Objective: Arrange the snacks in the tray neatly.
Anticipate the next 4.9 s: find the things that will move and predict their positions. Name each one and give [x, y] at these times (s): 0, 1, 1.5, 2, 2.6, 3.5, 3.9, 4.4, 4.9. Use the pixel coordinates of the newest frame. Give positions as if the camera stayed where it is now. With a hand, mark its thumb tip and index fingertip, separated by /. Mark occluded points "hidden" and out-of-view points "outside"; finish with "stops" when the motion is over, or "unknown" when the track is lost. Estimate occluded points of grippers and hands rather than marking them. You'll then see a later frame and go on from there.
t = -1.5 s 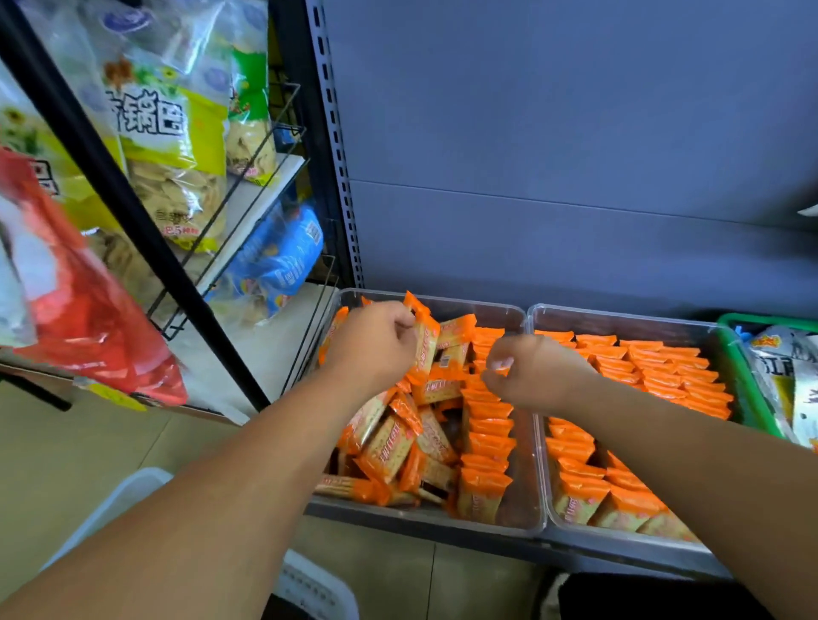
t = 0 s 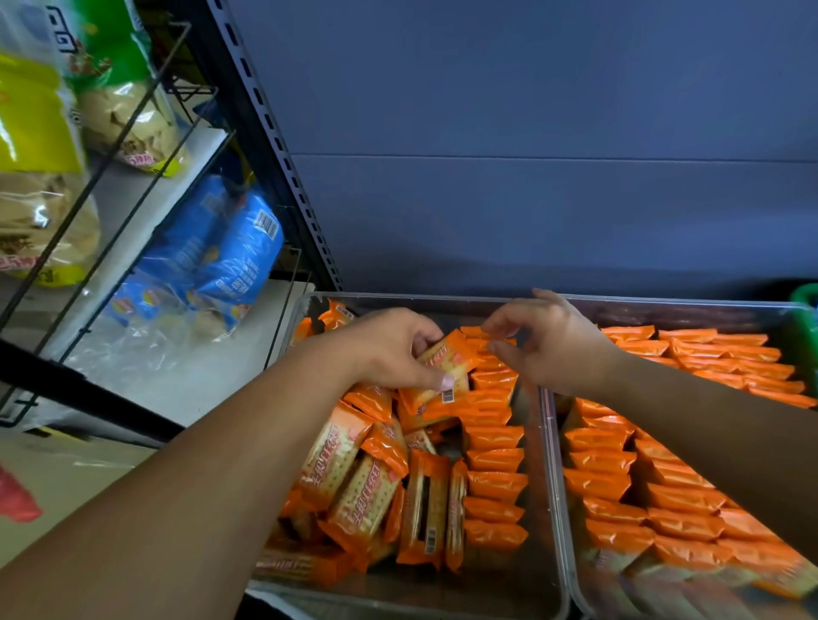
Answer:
orange cracker packet: [441, 364] [438, 382] [405, 379] [475, 345] [498, 339] [486, 353] [493, 362] [467, 369] [471, 513]
orange cracker packet: hidden hidden hidden hidden [435, 380] [421, 333] [415, 334] [390, 407] [405, 374]
orange cracker packet: hidden hidden hidden hidden hidden [406, 366] [415, 366] [383, 440] [406, 413]
orange cracker packet: hidden hidden [490, 348] [509, 321] [535, 310] hidden hidden hidden [542, 317]
left hand: [454, 382]/[453, 351] [442, 398]/[446, 358] [408, 407]/[415, 369] [445, 360]/[450, 334] [444, 379]/[422, 359] [411, 339]/[408, 317] [415, 336]/[413, 325] [387, 404]/[394, 396] [399, 373]/[406, 364]
right hand: [493, 343]/[485, 328] [482, 378]/[473, 350] [454, 342]/[453, 336] [482, 335]/[497, 329] [506, 322]/[520, 282] [482, 346]/[483, 343] [490, 352]/[477, 312] [482, 356]/[470, 353] [452, 383]/[473, 359]

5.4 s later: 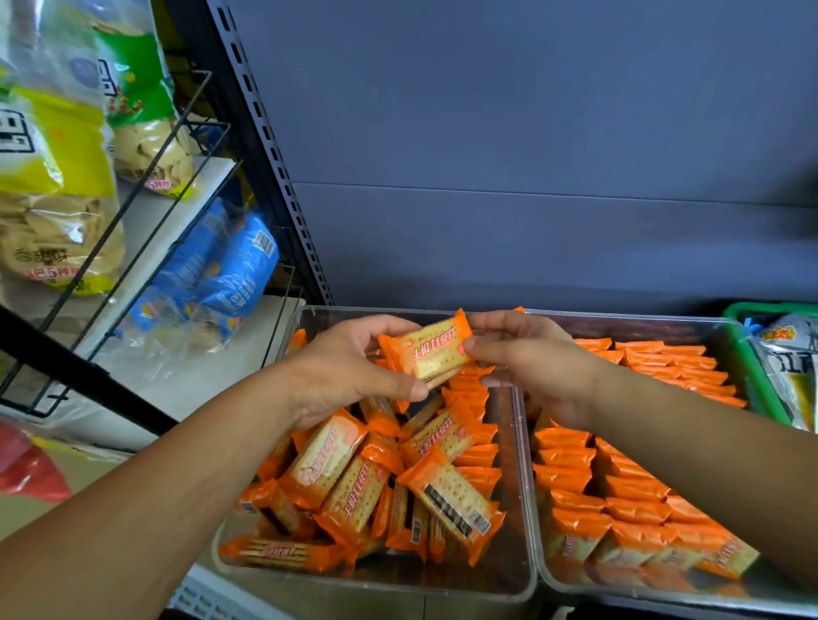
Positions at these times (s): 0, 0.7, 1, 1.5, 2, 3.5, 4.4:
orange cracker packet: [429, 348] [475, 326] [483, 321] [487, 317] [465, 332] [414, 343] [430, 340]
orange cracker packet: [435, 377] [410, 358] [441, 331] [445, 317] [436, 347] [357, 342] [427, 366]
orange cracker packet: [512, 321] [512, 321] [512, 321] [512, 321] [512, 321] [512, 321] [476, 343]
left hand: [421, 400]/[424, 338] [401, 381]/[406, 337] [432, 376]/[447, 317] [429, 358]/[421, 306] [441, 344]/[434, 294] [369, 345]/[359, 324] [424, 358]/[414, 332]
right hand: [462, 346]/[462, 324] [480, 314]/[483, 306] [489, 300]/[479, 307] [493, 289]/[484, 294] [461, 289]/[450, 321] [406, 342]/[409, 310] [470, 312]/[470, 298]

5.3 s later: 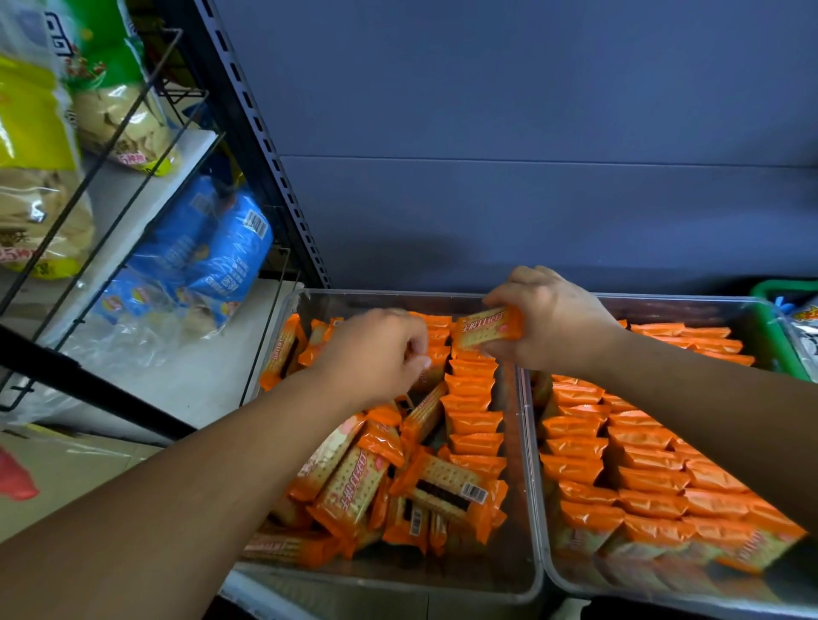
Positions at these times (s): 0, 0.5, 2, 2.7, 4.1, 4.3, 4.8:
orange cracker packet: [423, 415] [415, 391] [409, 290] [438, 311] hidden hidden hidden
orange cracker packet: [486, 327] [488, 304] [473, 297] [504, 304] [467, 333] [469, 327] [451, 335]
left hand: [432, 375]/[427, 368] [400, 396]/[410, 400] [426, 331]/[405, 323] [436, 356]/[414, 279] [417, 393]/[384, 323] [407, 360]/[376, 337] [364, 323]/[354, 299]
right hand: [479, 345]/[485, 294] [476, 305]/[509, 314] [487, 324]/[463, 283] [502, 291]/[505, 288] [474, 304]/[472, 282] [477, 306]/[477, 282] [456, 312]/[459, 281]

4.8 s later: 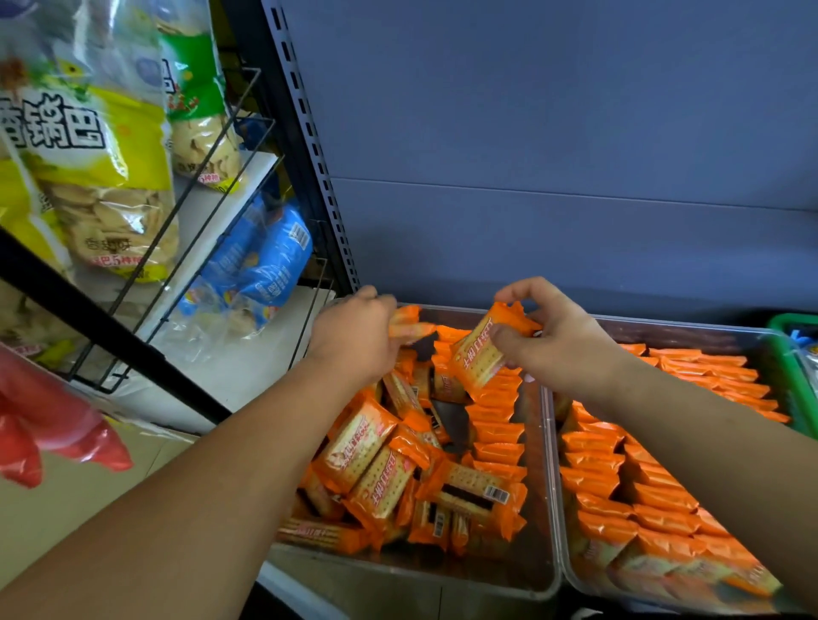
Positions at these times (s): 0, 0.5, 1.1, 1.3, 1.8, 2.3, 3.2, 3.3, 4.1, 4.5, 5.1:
orange cracker packet: [486, 349] [448, 361] [447, 387] [450, 387] [451, 395] [455, 404] stops
orange cracker packet: hidden hidden [419, 419] [428, 422] [416, 366] [442, 344] [492, 358] [487, 357] stops
orange cracker packet: hidden [381, 449] [388, 492] stops
left hand: [400, 333]/[391, 310] [372, 457]/[344, 420] [419, 392]/[424, 376] [424, 418]/[427, 390] [413, 363]/[388, 380] [424, 328]/[434, 344] [436, 433]/[426, 410] [443, 419]/[423, 410] [409, 359]/[409, 334] [423, 374]/[414, 363] [412, 370]/[397, 374]
right hand: [490, 329]/[494, 300] [450, 349]/[468, 306] [448, 392]/[423, 358] [455, 392]/[431, 351] [451, 388]/[441, 353] [464, 357]/[463, 328] [491, 325]/[489, 340] [487, 323]/[487, 340] [480, 346]/[483, 336] [487, 345]/[491, 336] [489, 344]/[491, 336]

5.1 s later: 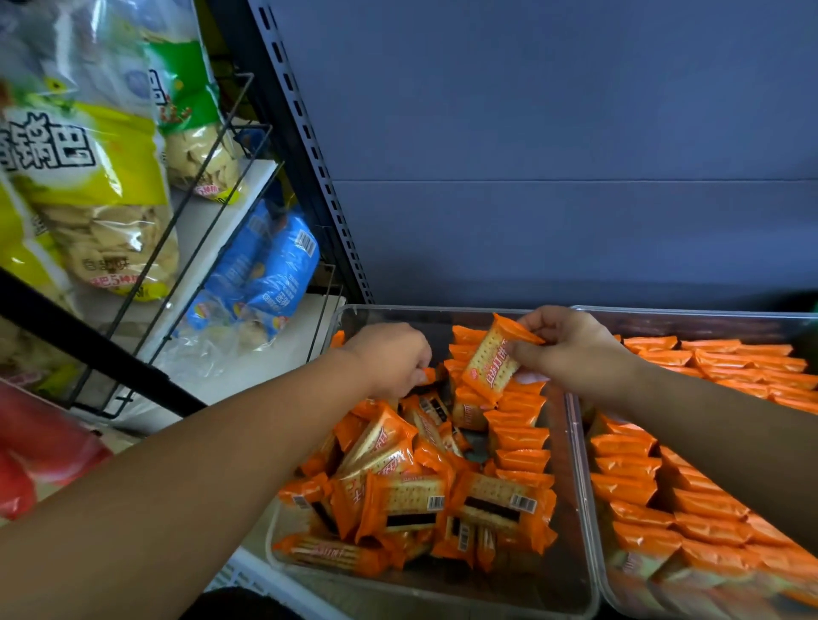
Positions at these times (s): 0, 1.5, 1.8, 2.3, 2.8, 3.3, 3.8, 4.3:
orange cracker packet: [497, 359] [508, 376] [508, 381] [506, 380] [506, 354] [488, 355] [493, 343] [482, 389]
orange cracker packet: hidden hidden hidden hidden [404, 355] [402, 373] hidden hidden
left hand: [426, 376]/[411, 381] [454, 440]/[474, 424] [468, 441]/[477, 427] [453, 455]/[453, 431] [410, 327]/[404, 314] [399, 327]/[407, 297] [476, 362]/[474, 344] [444, 449]/[441, 406]
right hand: [506, 346]/[507, 337] [500, 373]/[508, 355] [498, 377]/[514, 361] [497, 377]/[510, 355] [502, 348]/[515, 337] [515, 355]/[499, 336] [498, 336]/[500, 325] [486, 374]/[485, 360]

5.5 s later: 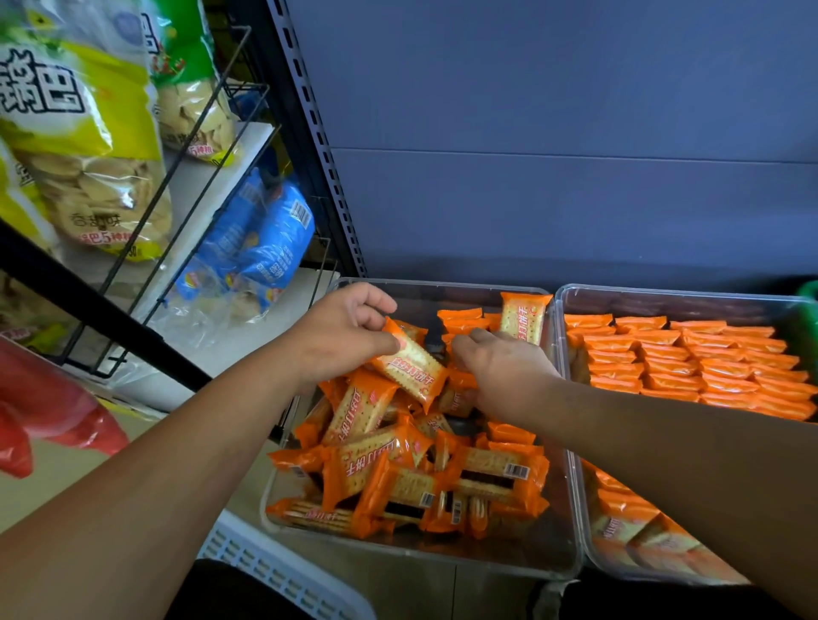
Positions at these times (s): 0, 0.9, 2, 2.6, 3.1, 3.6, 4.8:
orange cracker packet: [409, 364] [503, 368] [491, 359] [512, 340] [512, 345] [517, 340] [494, 344]
left hand: [402, 345]/[399, 311] [467, 454]/[457, 415] [453, 426]/[447, 422] [466, 396]/[445, 371] [458, 389]/[446, 378] [453, 439]/[448, 427] [398, 320]/[387, 304]
right hand: [473, 388]/[453, 346] [482, 357]/[498, 342] [484, 356]/[486, 325] [503, 337]/[509, 310] [503, 345]/[510, 313] [514, 335]/[518, 309] [512, 339]/[507, 304]

